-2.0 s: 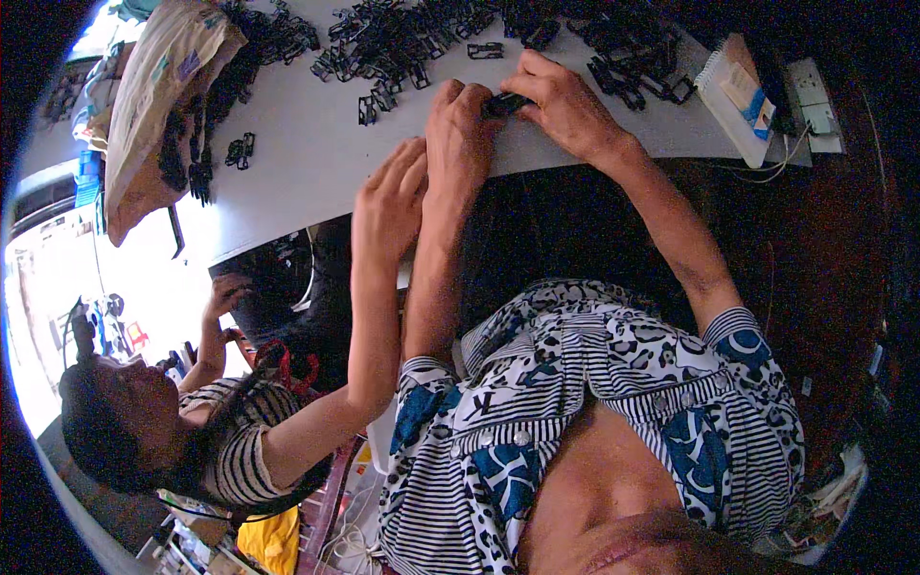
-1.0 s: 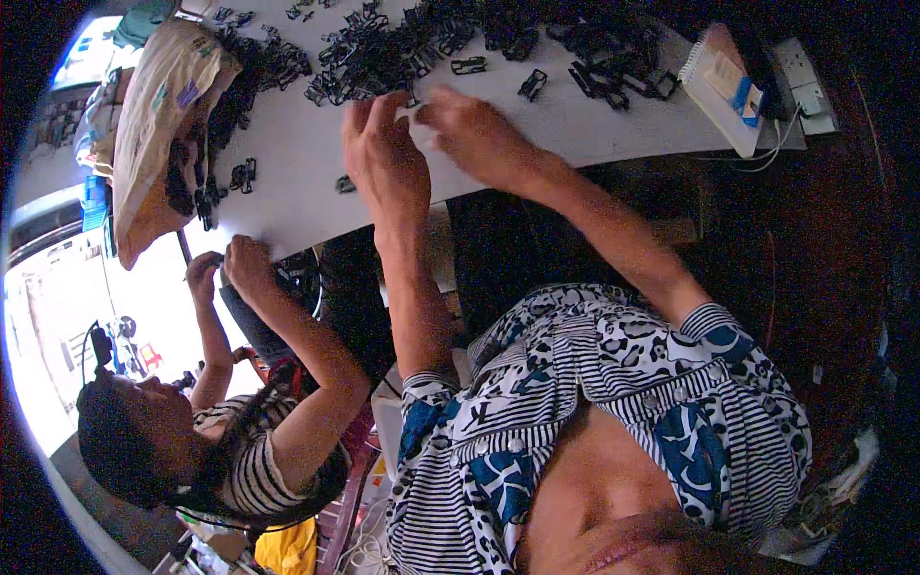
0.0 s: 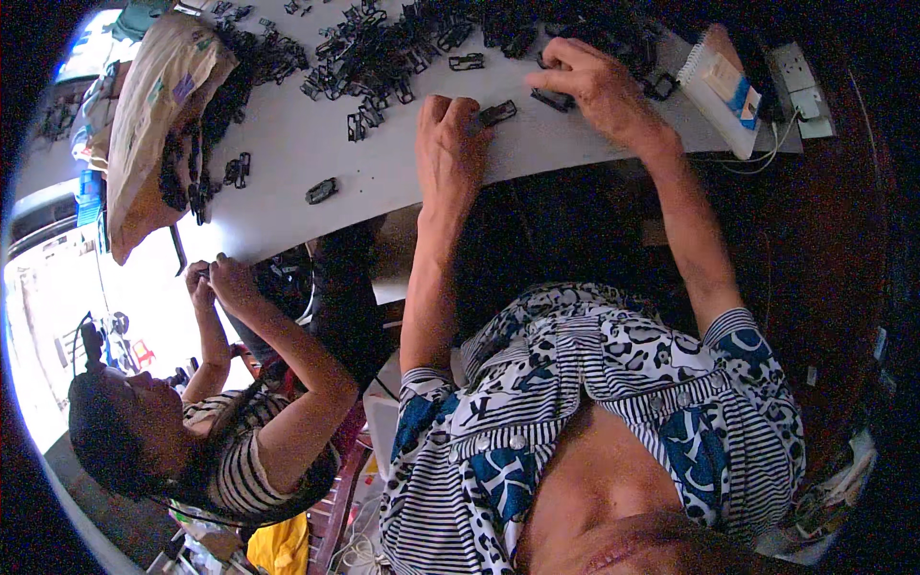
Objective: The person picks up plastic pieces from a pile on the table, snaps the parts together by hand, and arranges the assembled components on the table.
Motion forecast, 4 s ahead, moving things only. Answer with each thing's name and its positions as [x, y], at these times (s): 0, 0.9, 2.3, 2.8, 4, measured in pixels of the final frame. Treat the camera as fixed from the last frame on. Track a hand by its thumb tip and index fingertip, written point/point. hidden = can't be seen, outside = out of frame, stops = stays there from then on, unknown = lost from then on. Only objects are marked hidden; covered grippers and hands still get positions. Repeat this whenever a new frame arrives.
black plastic buckle piece: [496, 114] [500, 110] [346, 180] [346, 180] hidden
black plastic frame: [551, 99] [513, 101] hidden hidden hidden
black plastic buckle piece: [466, 62] [466, 62] [473, 60] [489, 96] [332, 163]
black plastic frame: hidden hidden [550, 62] [524, 81] hidden
left hand: [482, 135]/[475, 112] [484, 129]/[479, 106] [470, 81]/[466, 59] [487, 110]/[472, 75] [433, 44]/[438, 32]
right hand: [561, 83]/[549, 75] [528, 101]/[504, 88] [557, 76]/[557, 60] [536, 88]/[528, 63] [474, 42]/[454, 21]

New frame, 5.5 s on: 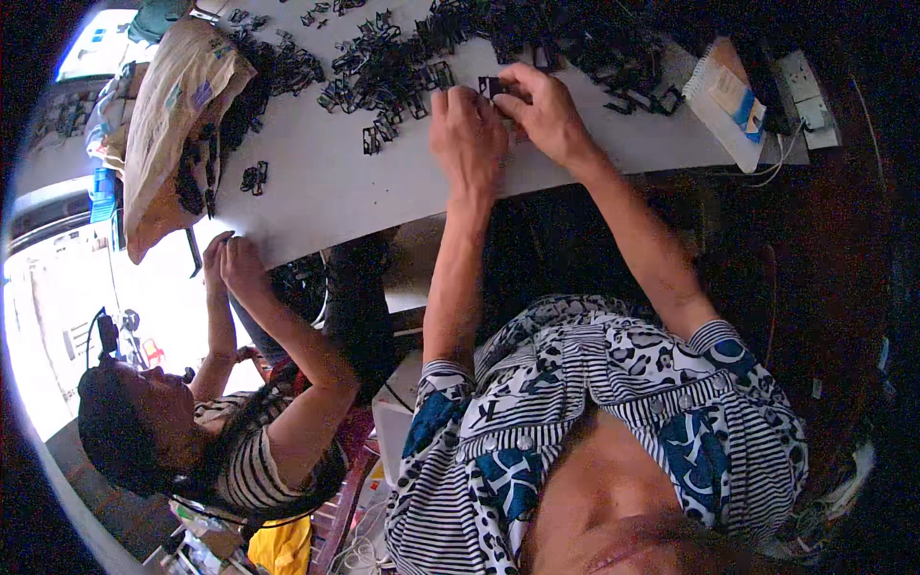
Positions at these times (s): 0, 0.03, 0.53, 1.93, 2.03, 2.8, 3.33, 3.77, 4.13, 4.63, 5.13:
black plastic buckle piece: [490, 88] [488, 88] [482, 86] [489, 129] [488, 132] [502, 89] [479, 132] [468, 135] [470, 135] [459, 154] [391, 150]
left hand: [478, 100]/[474, 101] [478, 99]/[473, 100] [471, 95]/[468, 95] [498, 122]/[463, 118] [496, 126]/[458, 126] [502, 93]/[508, 82] [469, 149]/[462, 118] [469, 150]/[462, 124] [470, 148]/[463, 122] [447, 169]/[439, 141] [494, 138]/[496, 106]
right hand: [491, 103]/[498, 81] [491, 101]/[497, 80] [496, 91]/[492, 78] [545, 55]/[535, 48] [541, 54]/[533, 49] [511, 90]/[504, 79] [495, 135]/[495, 116] [494, 137]/[499, 130] [497, 132]/[500, 125] [478, 149]/[473, 135] [639, 113]/[640, 95]

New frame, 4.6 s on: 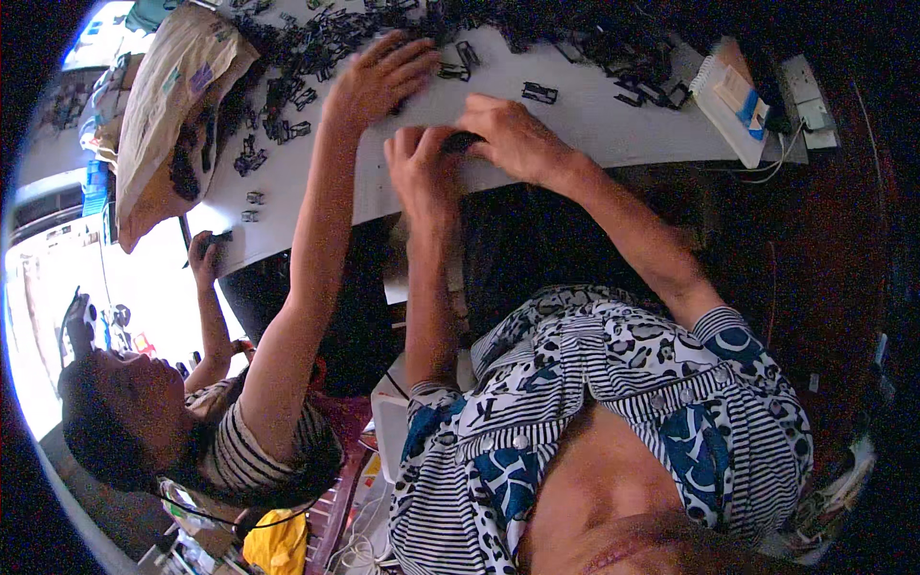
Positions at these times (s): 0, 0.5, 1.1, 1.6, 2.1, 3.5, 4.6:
black plastic buckle piece: [460, 142] [389, 138] hidden hidden hidden hidden hidden
black plastic buckle piece: [539, 93] [539, 93] [550, 84] [616, 83] [554, 95] [496, 108] [502, 128]
black plastic frame: hidden hidden hidden hidden hidden [551, 138] [513, 127]
left hand: [447, 158]/[439, 129] [497, 127]/[500, 93] [550, 96]/[548, 73] [622, 102]/[626, 73] [552, 110]/[554, 84] [538, 147]/[536, 130] [487, 146]/[484, 118]
right hand: [479, 138]/[475, 123] [646, 105]/[648, 87] [635, 87]/[637, 64] unknown

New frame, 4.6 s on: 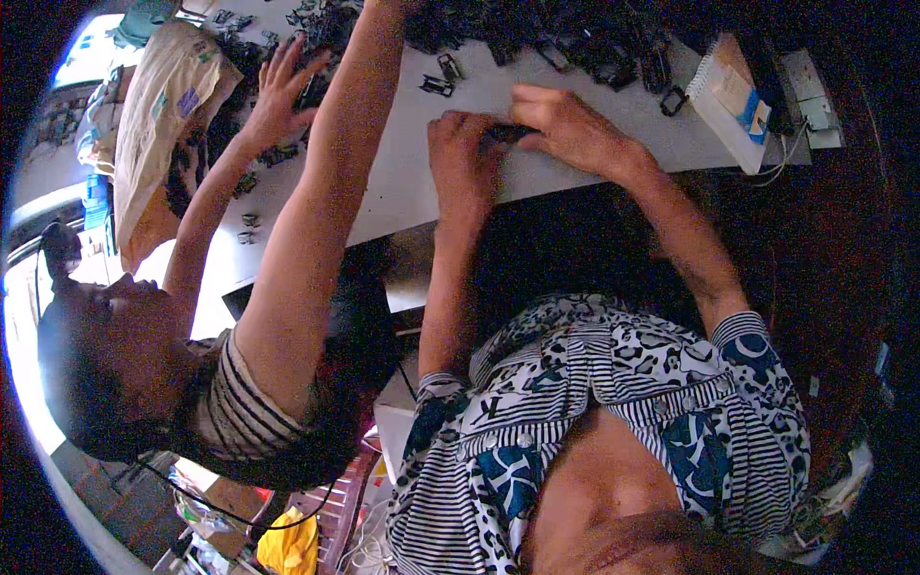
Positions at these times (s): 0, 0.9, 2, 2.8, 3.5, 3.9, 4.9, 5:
black plastic buckle piece: [506, 132] [408, 159] stops
black plastic buckle piece: hidden [473, 102] [515, 101] [508, 103] [508, 111] [502, 116] [513, 112] [514, 113]
black plastic frame: hidden [539, 101] [551, 108] [539, 95] [515, 113] stops
left hand: [491, 150]/[488, 123] [448, 115]/[454, 98] [508, 112]/[513, 88] [505, 117]/[497, 95] [501, 131]/[492, 105] [496, 134]/[489, 113] [508, 128]/[500, 102] [505, 131]/[497, 106]
right hand: [527, 133]/[524, 115] [538, 108]/[533, 85] [580, 117]/[561, 91] [560, 100]/[540, 77] [533, 115]/[518, 97] [530, 113]/[516, 94] [539, 114]/[524, 94] [538, 117]/[523, 97]

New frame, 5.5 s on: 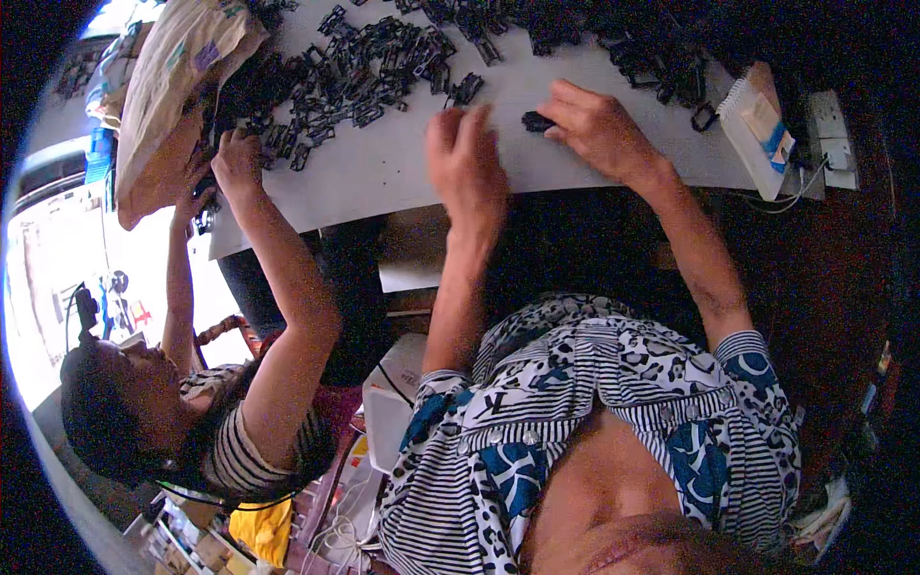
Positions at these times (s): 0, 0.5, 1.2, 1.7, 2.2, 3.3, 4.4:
black plastic buckle piece: [538, 122] [438, 140] [389, 153] stops
black plastic buckle piece: hidden [451, 102] [489, 88] [504, 78] stops
black plastic buckle piece: hidden hidden hidden [509, 108] [576, 102] [551, 124] [540, 125]
black plastic frame: hidden hidden hidden hidden [604, 49] [598, 110] [566, 122]
left hand: [491, 139]/[489, 108] [424, 164]/[413, 138] [459, 137]/[452, 111] [510, 109]/[507, 79] [570, 103]/[581, 82] [547, 140]/[538, 119] [542, 137]/[540, 113]
right hand: [558, 134]/[543, 109] [449, 155]/[438, 144] [511, 102]/[513, 84] [551, 52]/[548, 39] [595, 52]/[601, 42] [599, 127]/[602, 101] [569, 137]/[565, 110]

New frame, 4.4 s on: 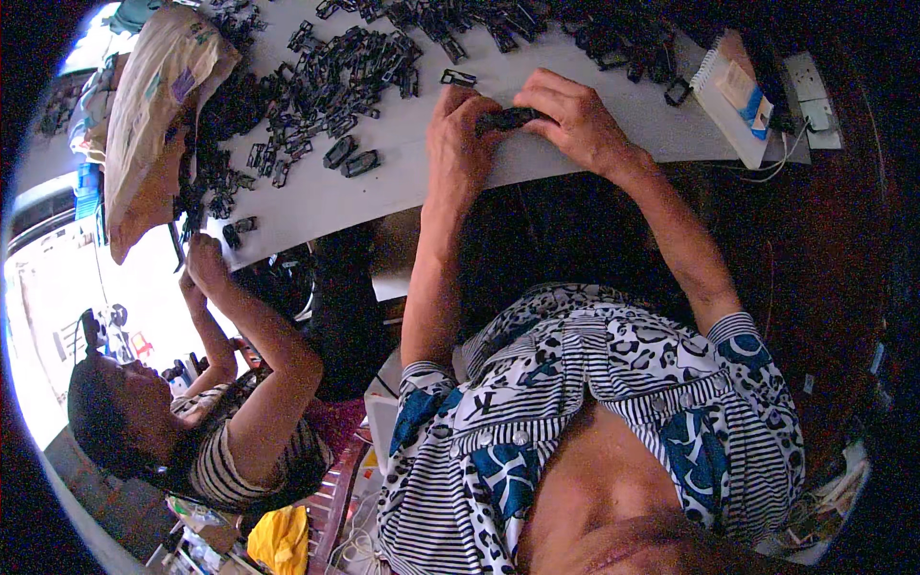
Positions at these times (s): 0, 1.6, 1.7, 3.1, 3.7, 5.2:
black plastic buckle piece: [496, 121] [494, 137] [494, 137] [494, 137] [494, 137] [360, 173]
black plastic buckle piece: hidden [480, 61] [490, 60] [524, 119] [522, 121] [362, 152]
black plastic frame: hidden [572, 71] [578, 77] [551, 87] [533, 119] hidden
left hand: [501, 133]/[496, 109] [483, 79]/[488, 47] [493, 79]/[493, 46] [515, 134]/[507, 106] [513, 141]/[508, 115] [361, 192]/[307, 171]
right hand: [528, 130]/[521, 103] [573, 62]/[577, 47] [580, 67]/[583, 53] [561, 99]/[550, 72] [547, 128]/[535, 102] [388, 174]/[375, 146]

